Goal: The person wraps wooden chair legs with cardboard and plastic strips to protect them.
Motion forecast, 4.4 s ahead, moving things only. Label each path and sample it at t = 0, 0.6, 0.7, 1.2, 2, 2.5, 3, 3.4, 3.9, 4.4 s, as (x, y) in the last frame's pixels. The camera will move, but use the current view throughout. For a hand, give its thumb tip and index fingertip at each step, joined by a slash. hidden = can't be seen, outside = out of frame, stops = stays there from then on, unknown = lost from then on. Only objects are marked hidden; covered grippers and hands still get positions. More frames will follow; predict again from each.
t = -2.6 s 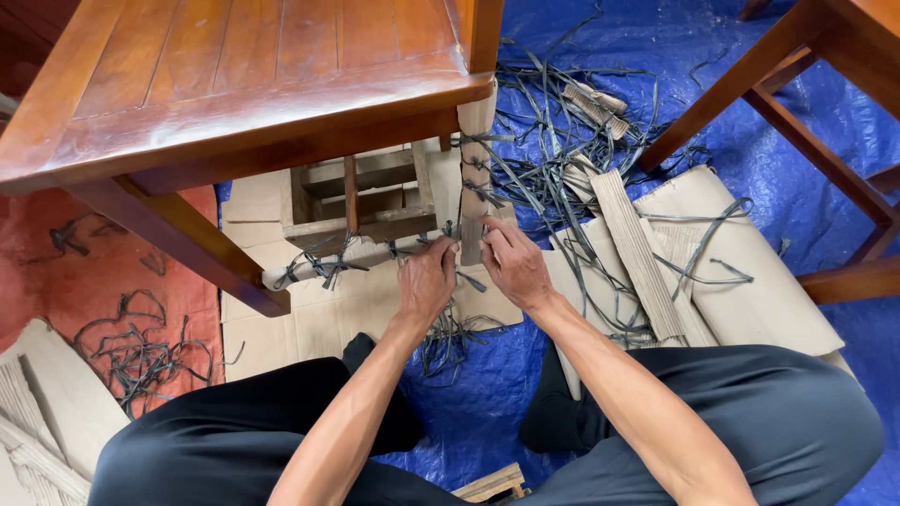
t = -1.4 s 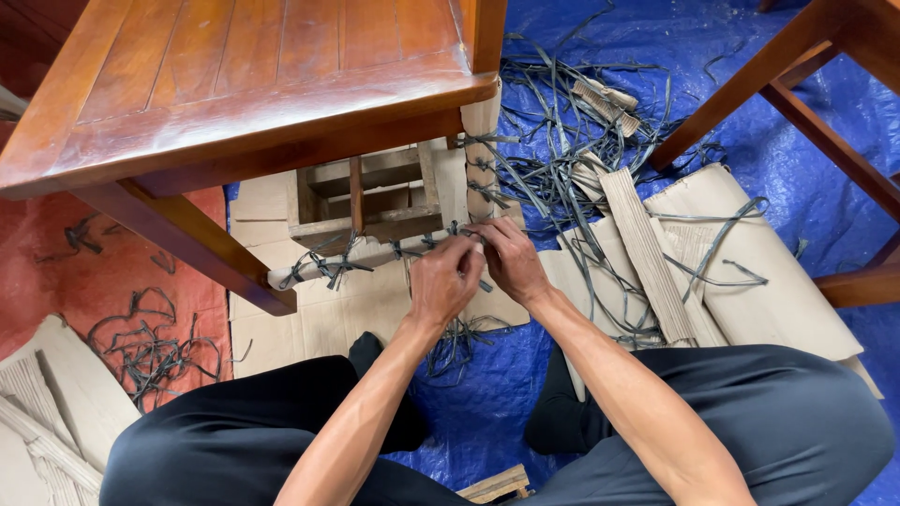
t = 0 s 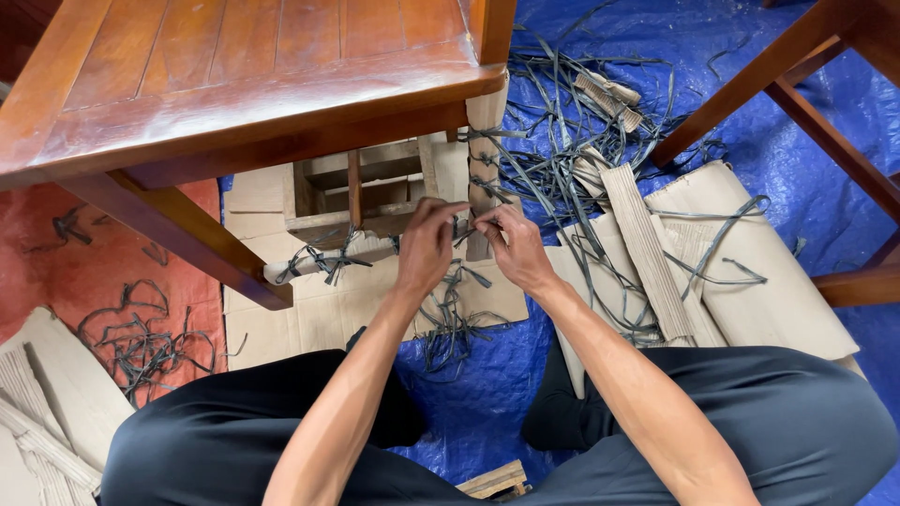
dark plastic tying strip: (468, 228) (473, 221) (474, 218) (476, 218) (482, 208) (481, 205) (481, 208) stops
left hand: (446, 225)/(465, 205) (479, 222)/(470, 221) (477, 220)/(467, 219) (473, 219)/(470, 221) (447, 202)/(447, 207) (448, 199)/(449, 203) (458, 203)/(453, 204) (472, 211)/(466, 213) (471, 212)/(475, 215) (474, 215)/(475, 220)
right hand: (481, 224)/(479, 221) (492, 233)/(494, 221) (490, 230)/(495, 222) (489, 229)/(492, 223) (503, 213)/(510, 215) (487, 216)/(498, 208) (495, 213)/(496, 218) (487, 216)/(484, 223) (474, 229)/(470, 238) (484, 221)/(480, 225)

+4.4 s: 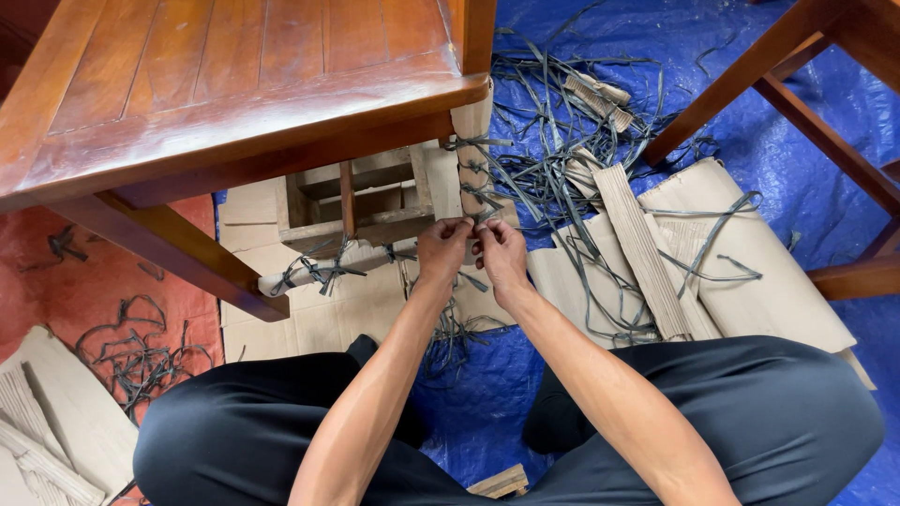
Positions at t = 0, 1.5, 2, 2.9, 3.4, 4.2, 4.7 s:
dark plastic tying strip: hidden hidden (449, 319) (475, 297) (486, 199) (457, 202) (455, 234)
left hand: (469, 220)/(470, 225) (462, 233)/(461, 228) (465, 342)/(459, 325) (475, 309)/(478, 302) (433, 214)/(439, 197) (437, 212)/(435, 213) (454, 254)/(450, 252)
right hand: (479, 226)/(475, 230) (511, 238)/(504, 243) (514, 305)/(515, 304) (479, 281)/(476, 287) (503, 205)/(498, 202) (498, 217)/(499, 225) (483, 246)/(487, 244)

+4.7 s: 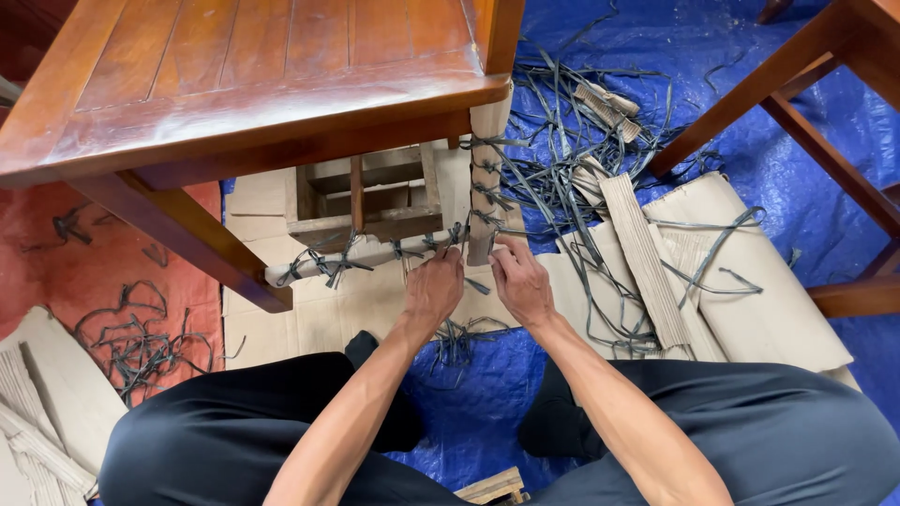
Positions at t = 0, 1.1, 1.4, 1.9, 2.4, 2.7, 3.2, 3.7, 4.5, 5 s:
dark plastic tying strip: (463, 243) (481, 249) (476, 246) (480, 246) (478, 250) (479, 240) (480, 233) (482, 228) (482, 239) (486, 242)
left hand: (460, 263)/(455, 261) (482, 262)/(476, 263) (466, 246)/(473, 236) (477, 242)/(469, 247) (482, 243)/(479, 248) (468, 236)/(467, 245) (453, 220)/(454, 222) (452, 215)/(452, 219) (479, 232)/(485, 235) (479, 237)/(479, 235)
right hand: (491, 258)/(495, 256) (486, 267)/(476, 249) (486, 262)/(475, 250) (483, 254)/(489, 250) (486, 254)/(492, 250) (495, 247)/(502, 245) (501, 239)/(511, 232) (497, 231)/(500, 234) (485, 249)/(482, 257) (491, 242)/(487, 240)

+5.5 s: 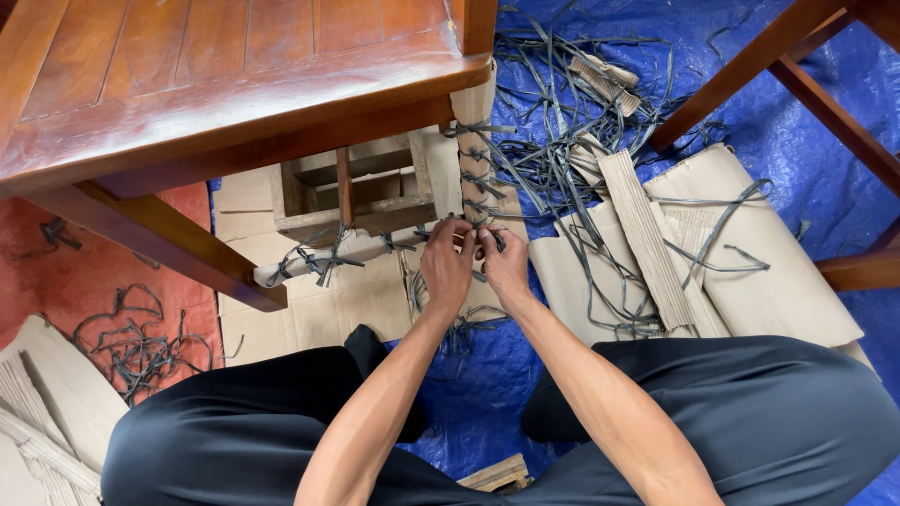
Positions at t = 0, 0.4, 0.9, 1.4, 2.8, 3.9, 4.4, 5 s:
dark plastic tying strip: (477, 235) (478, 235) (480, 229) (468, 219) stops
left hand: (471, 231)/(463, 232) (469, 230)/(465, 229) (461, 228)/(456, 224) (499, 250)/(498, 238) (553, 315)/(524, 300) (550, 306)/(543, 300) (537, 304)/(527, 300) (491, 319)/(486, 314)
right hand: (482, 230)/(476, 230) (484, 225)/(477, 233) (502, 222)/(497, 228) (606, 173)/(609, 171) (576, 102)/(595, 77) (573, 77)/(588, 74) (642, 105)/(636, 114) outside

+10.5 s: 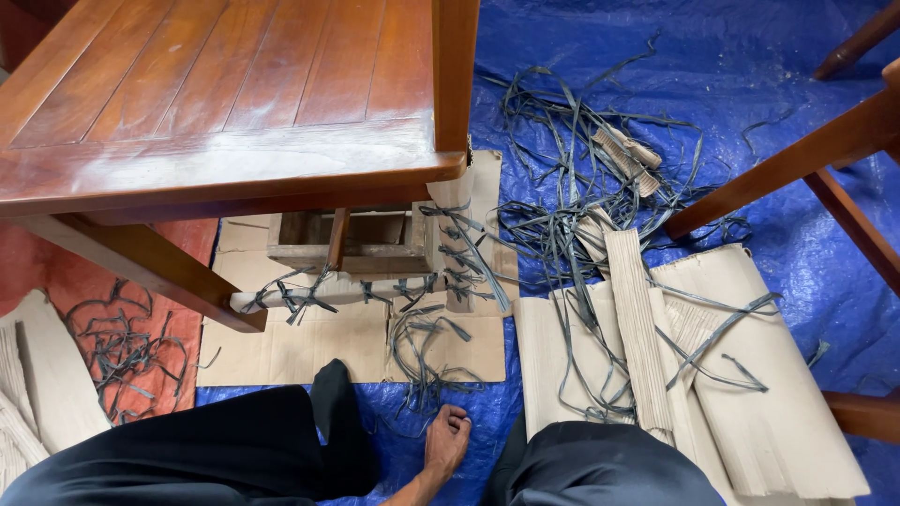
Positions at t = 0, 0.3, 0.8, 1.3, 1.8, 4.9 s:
left hand: (467, 418)/(462, 415) (475, 407)/(470, 404) (531, 390)/(525, 369) (517, 397)/(502, 375) (487, 326)/(486, 314) (464, 407)/(474, 368)
right hand: (633, 493)/(656, 476) (614, 430)/(635, 416) (612, 355)/(635, 338) (608, 378)/(627, 358) (604, 343)/(619, 322) unknown

